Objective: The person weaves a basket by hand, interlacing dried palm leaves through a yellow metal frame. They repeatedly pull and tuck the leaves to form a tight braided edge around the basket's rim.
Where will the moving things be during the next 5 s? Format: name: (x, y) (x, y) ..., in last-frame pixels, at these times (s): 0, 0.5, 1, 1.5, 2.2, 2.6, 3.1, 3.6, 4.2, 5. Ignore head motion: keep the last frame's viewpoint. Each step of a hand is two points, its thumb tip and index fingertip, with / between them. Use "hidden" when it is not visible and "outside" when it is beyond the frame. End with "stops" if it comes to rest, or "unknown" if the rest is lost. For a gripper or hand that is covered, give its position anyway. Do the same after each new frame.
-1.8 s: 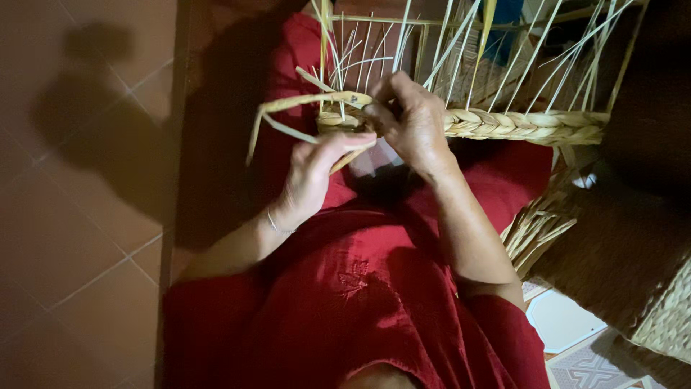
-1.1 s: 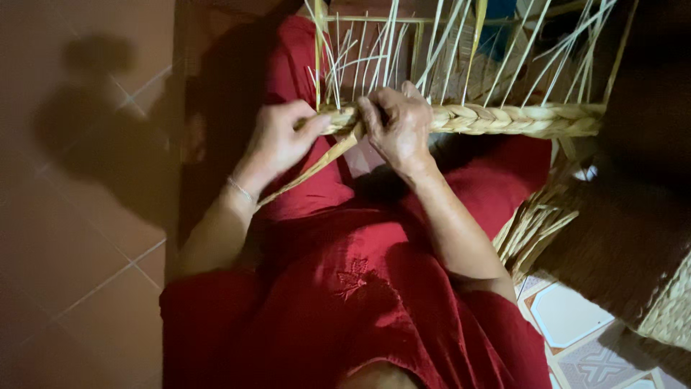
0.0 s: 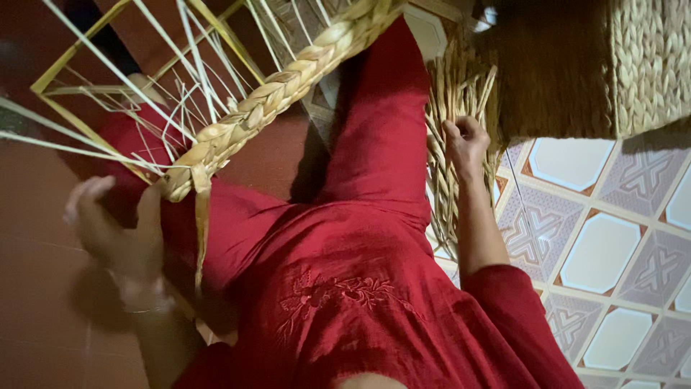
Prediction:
yellow metal basket frame with woven rim: (216, 70) (200, 46) (164, 37) (167, 31) (176, 28) (151, 31) (183, 18) (168, 25) (175, 24) (134, 18)
long dried palm leaf strand: (466, 117) (268, 198) (126, 260) (88, 224) (99, 216) (58, 253) (118, 216) (46, 202) (82, 213) (81, 210)
left hand: (142, 187)/(121, 190) (197, 197)/(217, 179) outside (187, 135)/(176, 134) (194, 185)/(178, 177) (74, 168)/(70, 166) (158, 113)/(156, 109) (151, 146)/(109, 132) (130, 156)/(120, 163) (127, 150)/(110, 136)
right hand: (442, 113)/(445, 116) (299, 195)/(296, 192) (175, 129)/(153, 117) (189, 136)/(181, 132) (180, 113)/(150, 107) (171, 139)/(154, 134) (170, 111)/(164, 109) (165, 134)/(159, 132) (156, 120)/(149, 99) (149, 127)/(150, 120)

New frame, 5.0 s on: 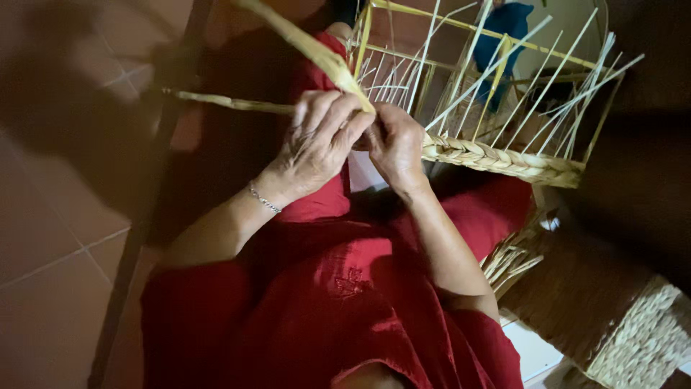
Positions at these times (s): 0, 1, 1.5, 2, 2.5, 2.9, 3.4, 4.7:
yellow metal basket frame with woven rim: (480, 97) (468, 83) (470, 86) (469, 85) (471, 83) (471, 88) (471, 82) (509, 86)
long dried palm leaf strand: (254, 106) (373, 41) (368, 33) (320, 52) (225, 103) (219, 116) (218, 142) (403, 178)
left hand: (354, 123)/(363, 110) (349, 73)/(349, 73) (349, 96)/(336, 87) (294, 96)/(293, 84) (200, 57)/(210, 66) (318, 150)/(302, 149) (306, 77)/(303, 58) (427, 111)/(404, 40)
right hand: (361, 113)/(367, 112) (342, 107)/(351, 104) (359, 106)/(364, 87) (356, 104)/(360, 93) (351, 106)/(352, 91) (348, 99)/(352, 98) (337, 98)/(352, 96) (598, 145)/(622, 134)

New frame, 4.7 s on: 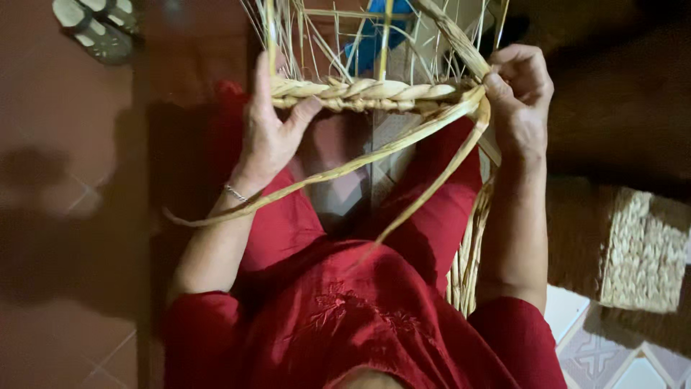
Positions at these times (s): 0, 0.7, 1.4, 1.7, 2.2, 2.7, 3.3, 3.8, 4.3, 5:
yellow metal basket frame with woven rim: (380, 54) (412, 57) (406, 69) (406, 74) (390, 62) (392, 68) (386, 74) (398, 80) (402, 80) (389, 61)
long dried palm leaf strand: (335, 173) (341, 161) (338, 177) (336, 199) (336, 200) (336, 241) (321, 225) (333, 253) (349, 145) (391, 25)
left hand: (319, 103)/(271, 51) (373, 86)/(312, 18) (358, 115)/(312, 53) (331, 131)/(300, 77) (424, 114)/(415, 122) (452, 171)/(455, 167) (393, 142)/(390, 141) (406, 174)/(448, 174) (417, 124)/(415, 120) (416, 112)/(417, 117)
right hand: (485, 75)/(498, 57) (498, 73)/(501, 44) (491, 97)/(494, 74) (476, 128)/(489, 108) (463, 123)/(468, 114) (449, 126)/(452, 118) (451, 117)/(452, 125) (453, 122)/(470, 98) (451, 149)/(445, 126) (449, 120)/(452, 122)

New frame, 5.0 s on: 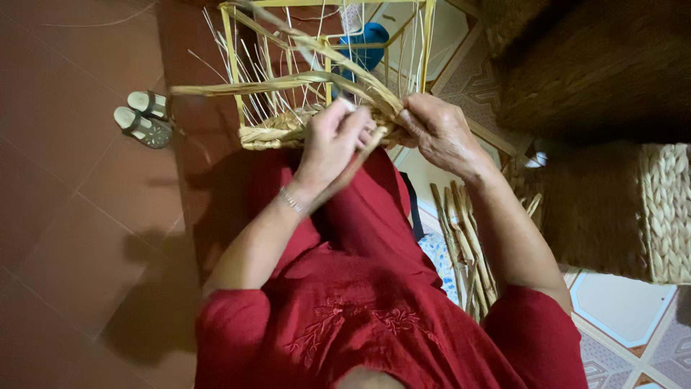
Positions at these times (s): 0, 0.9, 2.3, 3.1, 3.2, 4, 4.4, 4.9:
yellow metal basket frame with woven rim: (327, 78) (335, 87) (334, 85) (335, 90) (332, 91) (334, 97) (341, 93) (328, 116)
long dried palm leaf strand: (318, 49) (268, 128) hidden hidden hidden hidden hidden hidden
left hand: (363, 115)/(368, 120) (340, 129)/(334, 120) (345, 123)/(348, 114) (358, 136)/(357, 119) (334, 137)/(321, 117) (325, 137)/(310, 140) (339, 140)/(329, 144) (323, 150)/(316, 152)
right hand: (400, 114)/(404, 115) (380, 127)/(377, 116) (372, 124)/(373, 116) (367, 123)/(364, 121) (367, 130)/(361, 124) (437, 122)/(438, 112) (432, 115)/(436, 105) (465, 157)/(469, 144)

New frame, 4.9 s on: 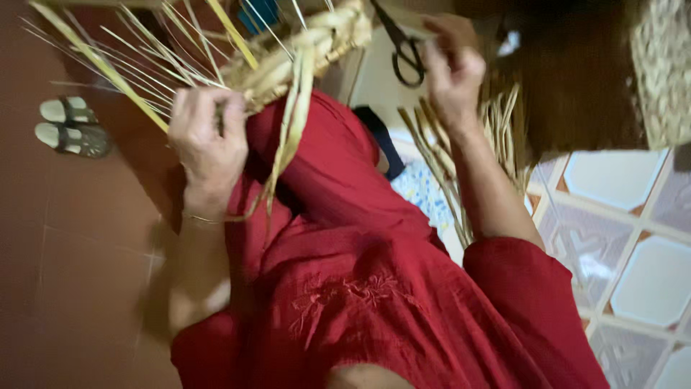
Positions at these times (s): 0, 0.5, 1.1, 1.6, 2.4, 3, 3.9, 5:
yellow metal basket frame with woven rim: (221, 49) (225, 64) (236, 37) (236, 9) outside outside outside outside
long dried palm leaf strand: hidden (437, 148) (315, 147) (76, 254) (178, 119) (167, 132) (143, 164) (157, 215)
left hand: (239, 96)/(230, 102) (232, 108)/(222, 109) (293, 145)/(299, 125) outside (289, 16)/(277, 18) (293, 53)/(291, 26) (250, 29)/(249, 25) (224, 26)/(223, 6)
right hand: (415, 50)/(415, 31) (411, 123)/(415, 120) (339, 146)/(339, 144) (302, 8)/outside (308, 27)/(312, 17) (297, 2)/outside outside (243, 22)/(261, 10)

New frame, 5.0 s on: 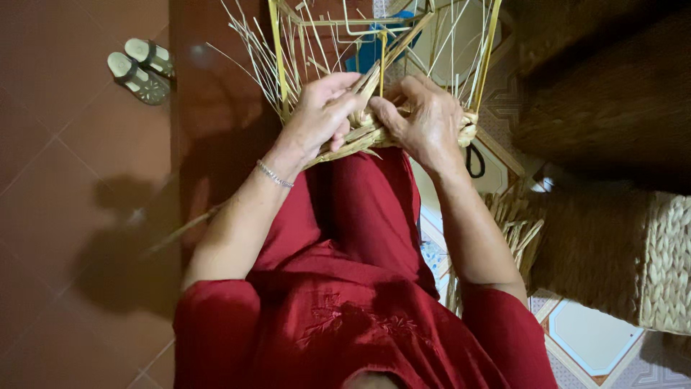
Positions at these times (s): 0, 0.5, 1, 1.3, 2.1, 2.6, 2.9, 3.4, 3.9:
yellow metal basket frame with woven rim: (381, 78) (385, 89) (385, 89) (389, 86) (392, 94) (391, 85) (388, 82) stops
long dried palm leaf strand: (221, 205) (347, 165) (355, 163) (331, 171) (321, 183) (184, 124) (317, 57) (228, 56) (243, 83)
left hand: (360, 97)/(364, 82) (342, 123)/(341, 129) (332, 134)/(346, 150) (284, 139)/(291, 137) (320, 209)/(312, 188) (343, 161)/(337, 148) (346, 147)/(346, 134) (352, 128)/(337, 135) (378, 160)/(381, 153)
right hand: (376, 103)/(393, 101) (381, 104)/(391, 105) (382, 96)/(390, 92) (383, 89)/(388, 92) (372, 108)/(376, 106) (378, 125)/(381, 112) (386, 120)/(388, 109) (382, 117)/(379, 116) (375, 113)/(372, 108)

